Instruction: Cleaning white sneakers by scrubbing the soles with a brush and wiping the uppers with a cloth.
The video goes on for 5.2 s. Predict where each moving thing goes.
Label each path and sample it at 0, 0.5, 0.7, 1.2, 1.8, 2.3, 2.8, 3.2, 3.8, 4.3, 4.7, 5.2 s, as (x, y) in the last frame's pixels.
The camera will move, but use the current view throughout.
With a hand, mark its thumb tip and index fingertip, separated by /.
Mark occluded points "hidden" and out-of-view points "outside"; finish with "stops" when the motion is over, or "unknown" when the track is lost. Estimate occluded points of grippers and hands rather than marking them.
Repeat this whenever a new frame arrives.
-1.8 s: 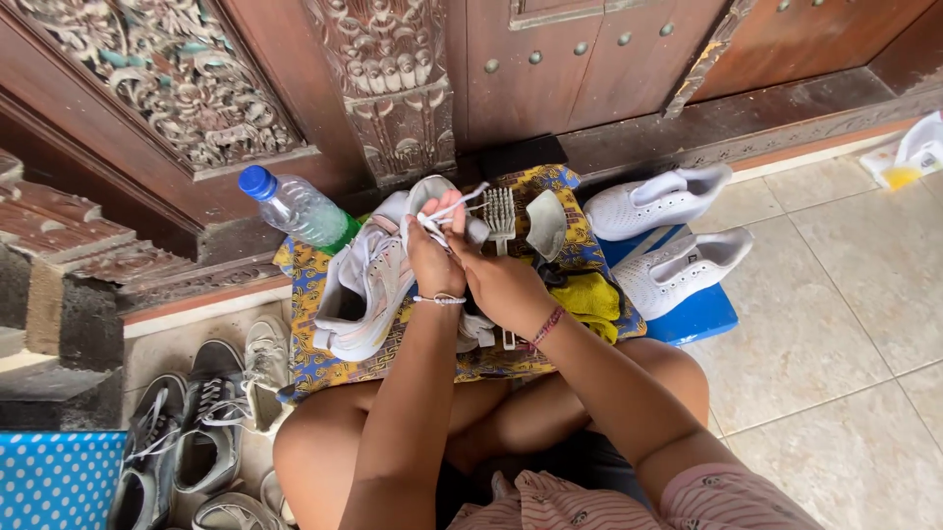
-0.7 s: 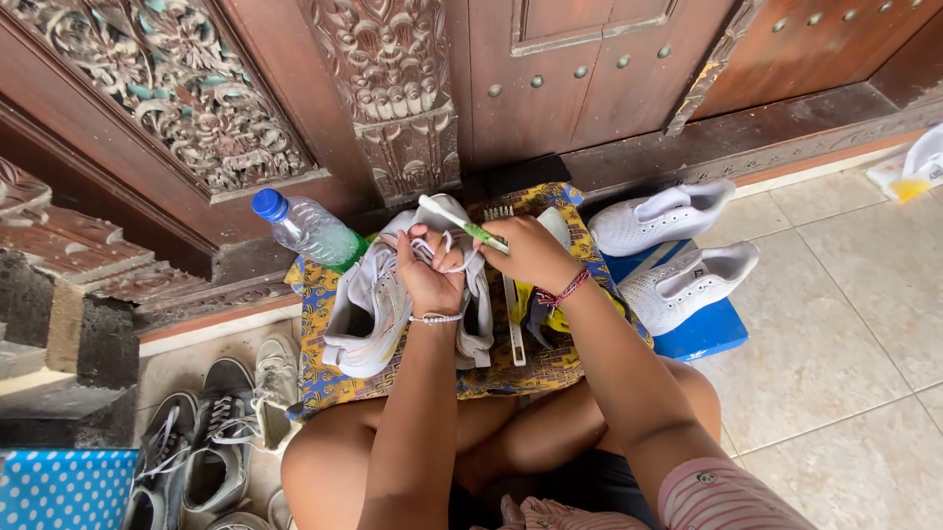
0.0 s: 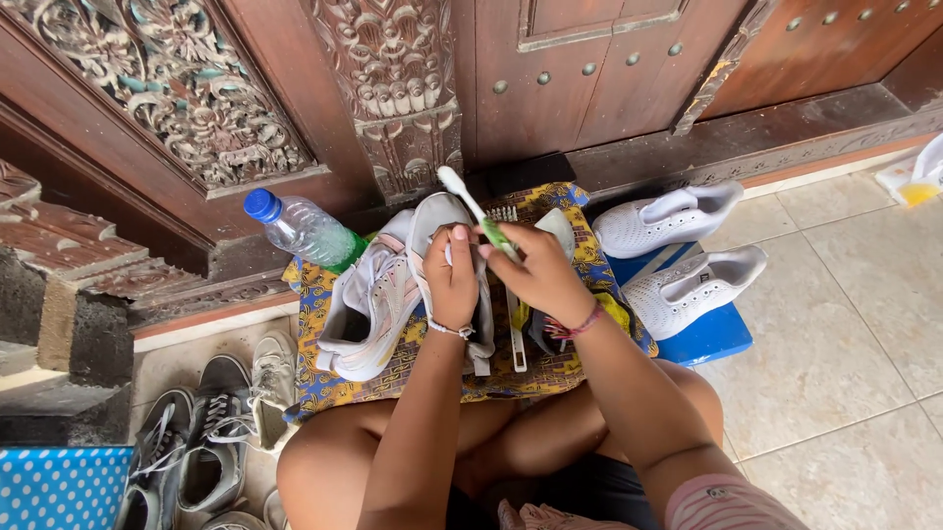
green and white toothbrush: (480, 216) (544, 231) (566, 231) (570, 248) (577, 264) (470, 274) (469, 265) (454, 273) (453, 288) (458, 289) (449, 252) (457, 280)
white shoelace: (449, 250) (426, 240) (388, 242) (445, 251) (427, 245) (451, 244) (447, 238) (444, 234) (442, 250) (444, 249) (455, 240) (448, 245)
left hand: (456, 229)/(475, 247) (385, 220)/(425, 226) (329, 234)/(361, 242) (472, 247)/(456, 238) (453, 243)/(447, 242) (423, 220)/(436, 209) (416, 226)/(437, 206) (419, 226)/(439, 204) (415, 232)/(435, 208) (420, 232)/(436, 210) (429, 236)/(456, 219) (423, 231)/(445, 212)
right hand: (491, 250)/(476, 234) (553, 255)/(546, 233) (574, 260)/(568, 236) (577, 279)/(571, 277) (594, 279)/(574, 259) (500, 307)/(470, 274) (502, 294)/(471, 260) (477, 301)/(454, 270) (479, 320)/(456, 291) (487, 323)/(467, 310) (471, 292)/(452, 263) (480, 307)/(460, 278)

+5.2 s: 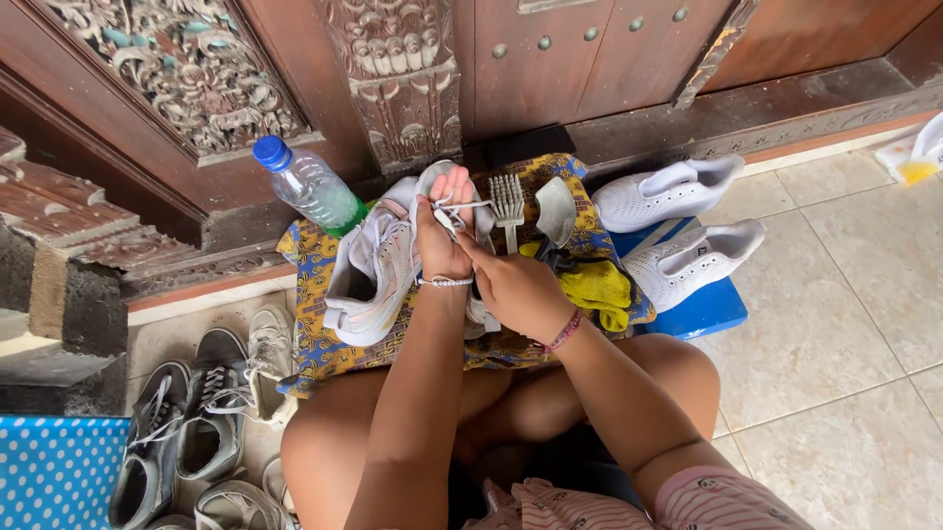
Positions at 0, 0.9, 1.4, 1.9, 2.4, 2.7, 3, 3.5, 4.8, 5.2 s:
green and white toothbrush: (458, 238) (456, 253) (468, 255) (491, 177) (474, 171) (471, 149) (507, 171) (582, 222) (464, 262) (452, 238)
white shoelace: (448, 211) (448, 218) (448, 218) (449, 215) (448, 218) (480, 225) (485, 228) (450, 219) (433, 223) (438, 212)
left hand: (422, 196)/(445, 176) (419, 198)/(440, 176) (421, 198)/(441, 183) (412, 185)/(423, 189) (391, 187)/(422, 181) (440, 192)/(483, 215) (468, 194)/(468, 217) (425, 183)/(428, 194) (402, 202)/(419, 186) (414, 203)/(434, 188)
right hand: (482, 266)/(461, 238) (484, 290)/(459, 260) (495, 287)/(465, 260) (497, 204)/(490, 198) (479, 206)/(474, 215) (473, 203)/(462, 197) (520, 210)/(504, 185) (595, 242)/(592, 231) (492, 284)/(466, 272) (467, 256)/(452, 246)

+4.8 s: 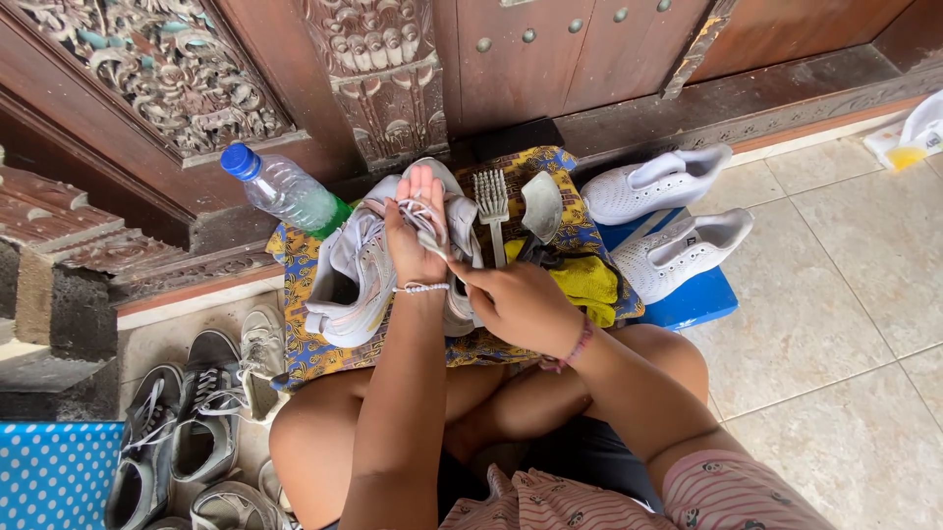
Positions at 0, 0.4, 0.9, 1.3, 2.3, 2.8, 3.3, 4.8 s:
green and white toothbrush: (448, 261) (436, 236) (447, 238) (447, 253) (450, 254) (436, 226) (437, 227) (439, 250)
left hand: (388, 201)/(405, 185) (401, 201)/(421, 186) (402, 202)/(417, 178) (402, 201)/(419, 177) (405, 202)/(425, 182) (410, 206)/(433, 188) (405, 201)/(429, 184) (396, 198)/(423, 172)
right hand: (477, 282)/(451, 270) (452, 254)/(437, 245) (472, 265)/(452, 249) (471, 271)/(451, 265) (475, 278)/(456, 262) (456, 247)/(432, 232) (459, 250)/(440, 233) (470, 276)/(444, 263)

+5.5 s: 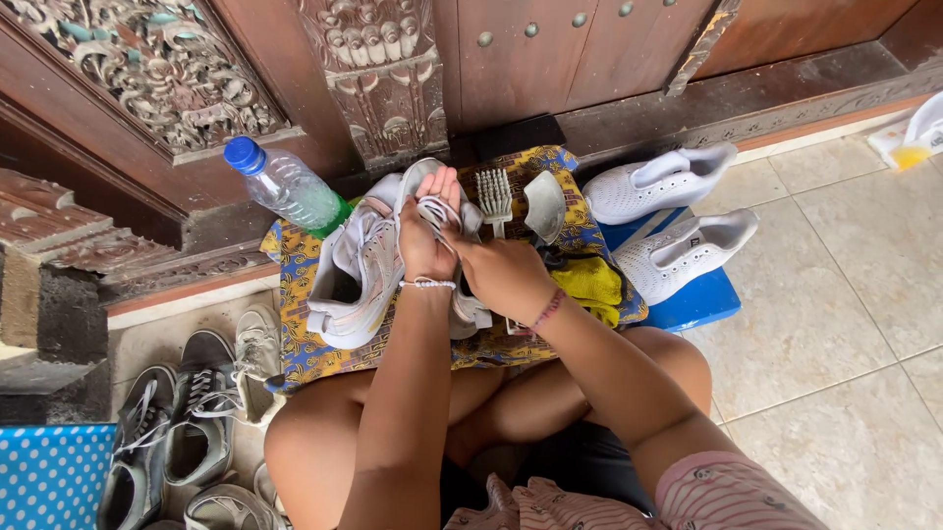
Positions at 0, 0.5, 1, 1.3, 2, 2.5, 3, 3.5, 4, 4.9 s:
green and white toothbrush: (448, 240) (464, 225) (434, 239) (427, 257) (437, 257) (435, 261) (449, 239) (457, 247) (456, 271) (452, 282)
white shoelace: (436, 212) (435, 214) (429, 212) (420, 226) (422, 217) (425, 220) (449, 205) (443, 206) (431, 214) (409, 223)
left hand: (412, 198)/(433, 175) (409, 201)/(430, 180) (403, 199)/(430, 172) (391, 203)/(412, 173) (397, 201)/(418, 170) (399, 213)/(427, 178) (426, 199)/(458, 172) (421, 207)/(447, 179) (404, 211)/(423, 181) (391, 208)/(402, 195)
right hand: (471, 251)/(451, 232) (495, 247)/(470, 229) (456, 263)/(433, 231) (446, 279)/(424, 265) (465, 280)/(435, 244) (461, 292)/(433, 269) (472, 272)/(453, 240) (479, 275)/(451, 235) (484, 304)/(455, 270) (484, 306)/(448, 275)

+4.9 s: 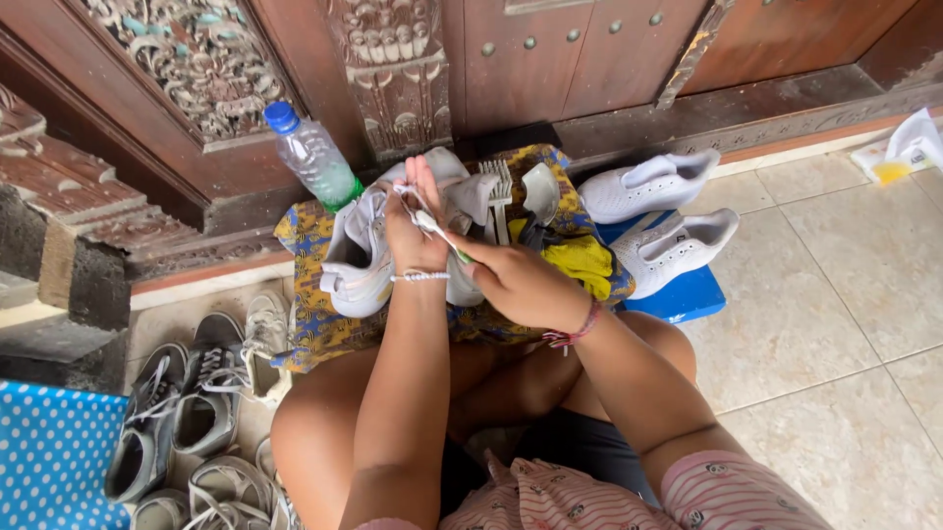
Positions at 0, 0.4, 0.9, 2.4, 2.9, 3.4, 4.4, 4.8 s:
green and white toothbrush: (448, 240) (434, 209) (429, 225) (440, 216) (431, 224) (434, 229) (442, 205) (449, 217)
white shoelace: (413, 203) (426, 190) (411, 193) (428, 189) (430, 214) (414, 192) (430, 181) (414, 189)
left hand: (397, 189)/(407, 177) (412, 189)/(428, 168) (391, 181)/(403, 154) (412, 188)/(428, 162) (402, 187)/(417, 162) (391, 179)/(404, 151) (407, 175)/(421, 150) (391, 184)/(400, 159)
right hand: (475, 261)/(445, 235) (456, 250)/(428, 208) (459, 256)/(430, 233) (463, 235)/(435, 207) (454, 252)/(433, 224) (464, 262)/(438, 231) (457, 232)/(440, 206) (482, 245)/(448, 215)

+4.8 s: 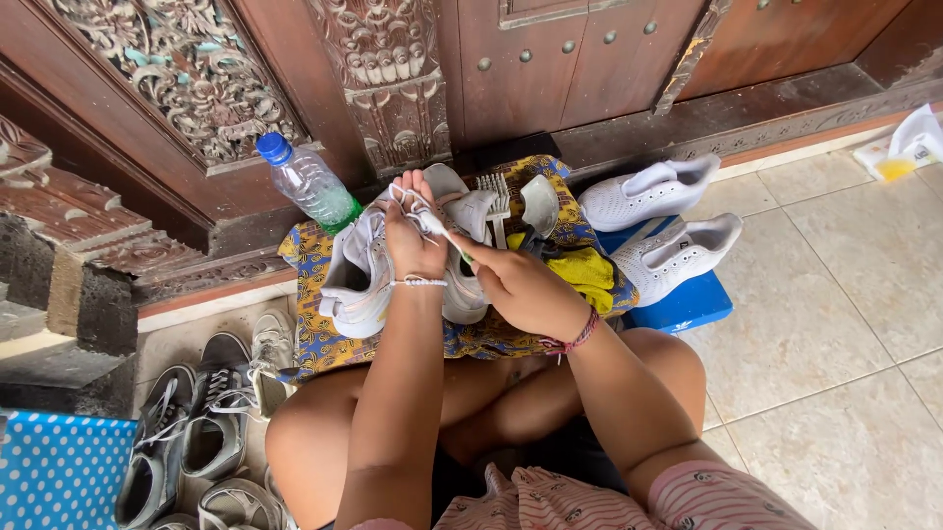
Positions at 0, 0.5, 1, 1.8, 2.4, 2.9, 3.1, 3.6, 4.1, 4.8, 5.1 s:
green and white toothbrush: (451, 238) (443, 242) (444, 243) (439, 239) (457, 206) (451, 231) (444, 214) (444, 232) (443, 252) (433, 234) (446, 243)
white shoelace: (415, 208) (426, 202) (433, 215) (421, 201) (422, 204) (427, 205) (433, 189) (412, 209) (413, 211) (411, 199) (414, 206)
left hand: (393, 203)/(401, 178) (403, 197)/(411, 172) (415, 212)/(424, 191) (404, 195)/(422, 174) (400, 202)/(413, 180) (405, 192)/(417, 168) (423, 192)/(435, 172) (400, 205)/(396, 185) (383, 200)/(402, 174) (388, 199)/(403, 174) (392, 201)/(404, 174)
right hand: (485, 266)/(450, 237) (472, 271)/(442, 242) (468, 268)/(445, 255) (466, 264)/(441, 240) (483, 226)/(453, 195) (479, 260)/(450, 231) (467, 244)/(440, 223) (468, 244)/(437, 222) (470, 263)/(446, 245) (463, 262)/(436, 243) (474, 262)/(445, 244)

